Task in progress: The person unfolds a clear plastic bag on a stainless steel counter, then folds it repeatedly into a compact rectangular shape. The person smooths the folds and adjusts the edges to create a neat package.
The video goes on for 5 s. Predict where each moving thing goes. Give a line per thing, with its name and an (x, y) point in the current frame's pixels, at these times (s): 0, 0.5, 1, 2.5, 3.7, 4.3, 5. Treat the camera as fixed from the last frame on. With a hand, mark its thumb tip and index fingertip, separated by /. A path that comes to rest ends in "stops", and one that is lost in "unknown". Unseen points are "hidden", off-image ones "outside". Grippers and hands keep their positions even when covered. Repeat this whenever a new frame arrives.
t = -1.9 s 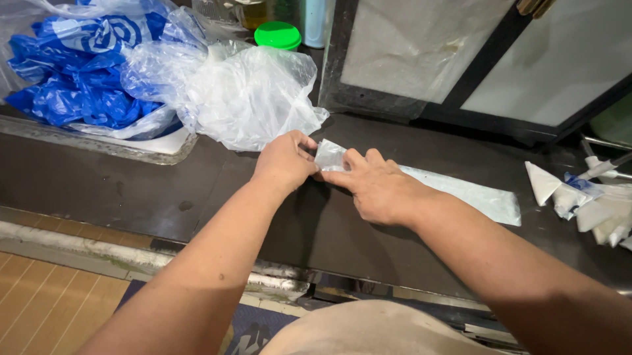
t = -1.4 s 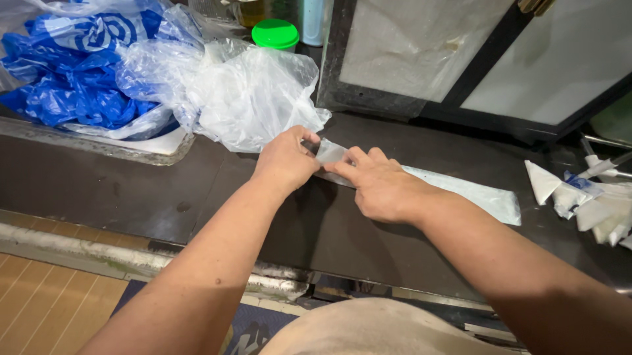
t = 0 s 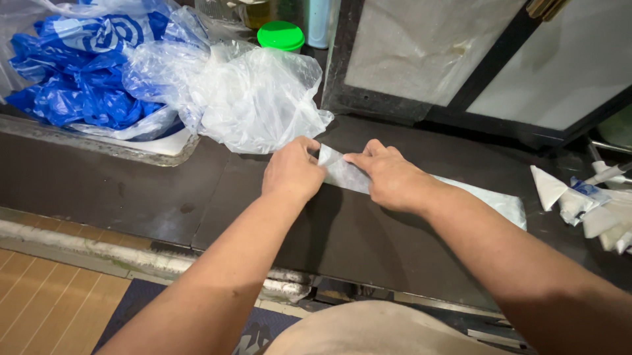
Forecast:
left hand: (314, 169)/(314, 149) (315, 171)/(325, 160) (318, 176)/(334, 168) (318, 189)/(332, 175) (320, 193)/(339, 186) (324, 169)/(315, 164) (343, 178)/(334, 162)
right hand: (378, 184)/(346, 157) (379, 187)/(341, 163) (382, 177)/(351, 150) (380, 190)/(343, 175) (383, 178)/(355, 148) (383, 198)/(349, 181) (394, 195)/(353, 173)

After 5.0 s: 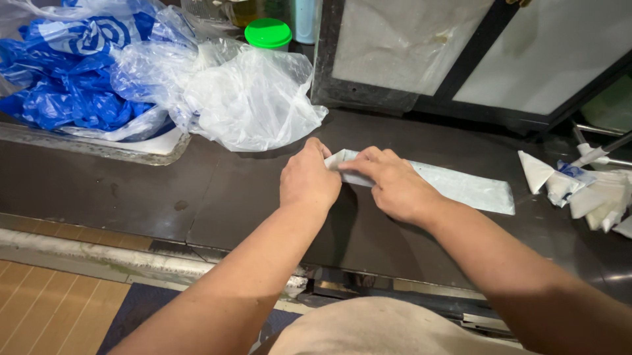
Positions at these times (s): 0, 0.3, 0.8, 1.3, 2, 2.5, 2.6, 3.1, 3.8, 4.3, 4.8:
clear plastic bag folded into a strip: (428, 178) (435, 177) (439, 177) (432, 179) (440, 178) (445, 178) (445, 177) (447, 177) (442, 176) stops
left hand: (333, 174)/(324, 159) (339, 171)/(325, 159) (336, 171)/(332, 155) (339, 175)/(335, 159) (349, 176)/(335, 153) (340, 162)/(347, 154) (341, 164)/(344, 152) (343, 185)/(337, 149) (331, 181)/(342, 156) (335, 179)/(343, 168) (345, 178)/(350, 164)
right hand: (384, 190)/(342, 168) (386, 187)/(348, 172) (388, 182)/(348, 165) (345, 164)/(350, 180) (351, 166)/(353, 175) (363, 171)/(368, 177) (364, 174)/(371, 180) (362, 169)/(364, 176) (360, 173)/(368, 179) stops

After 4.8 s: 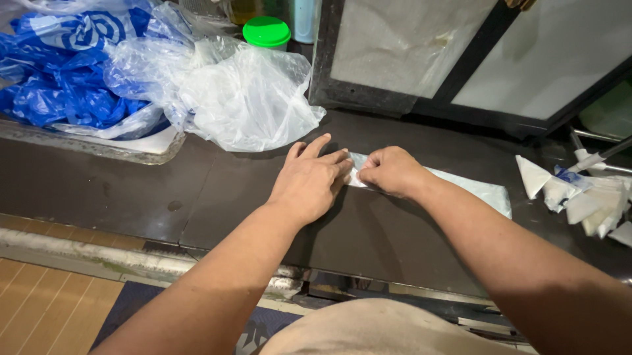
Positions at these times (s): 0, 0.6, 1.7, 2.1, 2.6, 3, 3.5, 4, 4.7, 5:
clear plastic bag folded into a strip: (438, 177) (435, 186) (430, 185) (434, 187) (444, 188) (444, 191) (445, 189) (447, 188) (438, 184) (411, 180)
left hand: (343, 179)/(348, 164) (338, 177)/(349, 165) (346, 163)/(337, 148) (340, 163)/(356, 153) (348, 164)/(361, 144) (355, 181)/(365, 167) (362, 184)/(363, 172) (361, 183)/(367, 165) (370, 183)/(373, 160) (372, 181)/(371, 162)
right hand: (360, 177)/(368, 179) (362, 180)/(363, 163) (358, 195)/(364, 184) (364, 179)/(366, 177) (371, 171)/(378, 167) (374, 175)/(391, 161) (374, 178)/(373, 165) (377, 182)/(376, 163) (375, 197)/(393, 161) (409, 200)/(423, 168)

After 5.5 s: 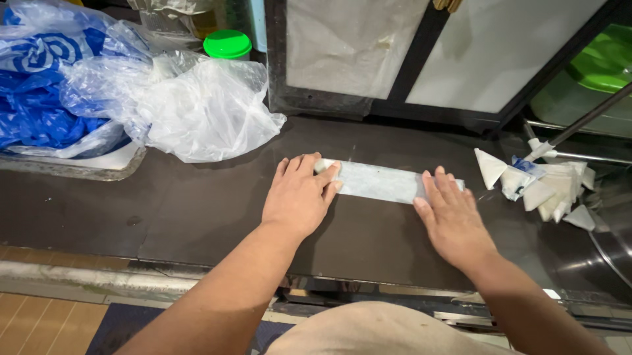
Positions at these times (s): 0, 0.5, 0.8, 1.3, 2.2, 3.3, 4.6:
clear plastic bag folded into a strip: (388, 183) (417, 183) (412, 185) (410, 187) (411, 188) (382, 193) (424, 190)
left hand: (338, 185)/(336, 164) (341, 186)/(327, 157) (330, 185)/(327, 159) (324, 183)/(317, 155) (336, 174)/(311, 154) (341, 201)/(351, 183) (338, 195)/(351, 176)
right hand: (419, 204)/(428, 174) (378, 196)/(360, 172) (376, 194)/(337, 172) (370, 196)/(337, 177) (378, 195)/(339, 177) (364, 164)/(364, 163) (374, 175)/(361, 172)

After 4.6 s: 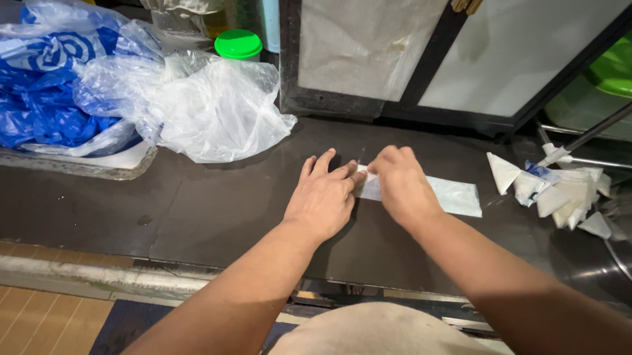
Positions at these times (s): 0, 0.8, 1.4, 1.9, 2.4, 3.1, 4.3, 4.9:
clear plastic bag folded into a strip: (434, 191) (418, 187) (419, 187) (415, 188) (416, 189) (428, 186) (390, 189) (400, 187)
left hand: (348, 194)/(361, 175) (351, 187)/(356, 174) (353, 189)/(357, 174) (341, 177)/(342, 158) (350, 177)/(340, 170) (343, 181)/(348, 166) (347, 190)/(370, 179) (348, 197)/(369, 192)
right hand: (384, 175)/(371, 171) (366, 205)/(369, 173) (364, 206)/(368, 173) (364, 206)/(366, 173) (371, 205)/(367, 181) (391, 196)/(378, 179) (407, 192)/(383, 170) (384, 189)/(376, 173)

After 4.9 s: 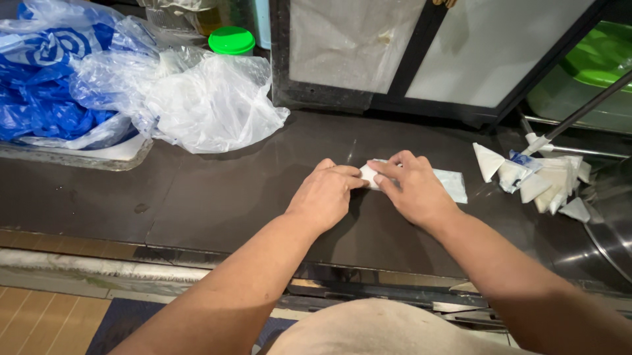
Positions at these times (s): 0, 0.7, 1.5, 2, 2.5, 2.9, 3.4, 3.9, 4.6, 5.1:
clear plastic bag folded into a strip: (395, 178) (436, 181) (432, 177) (386, 174) (377, 173) (367, 175) (370, 172) (370, 173) (384, 178) (391, 174)
left hand: (344, 190)/(365, 184) (350, 193)/(362, 181) (355, 169)/(345, 164) (310, 171)/(305, 169) (325, 154)/(324, 171) (339, 173)/(343, 164) (338, 180)/(353, 170) (347, 184)/(350, 180) stops
right hand: (380, 181)/(371, 165) (376, 185)/(371, 168) (381, 185)/(376, 167) (343, 190)/(336, 164) (352, 196)/(347, 183) (379, 191)/(366, 179) (373, 180)/(378, 183) (374, 190)/(381, 180) (410, 197)/(425, 166) (357, 212)/(364, 176)

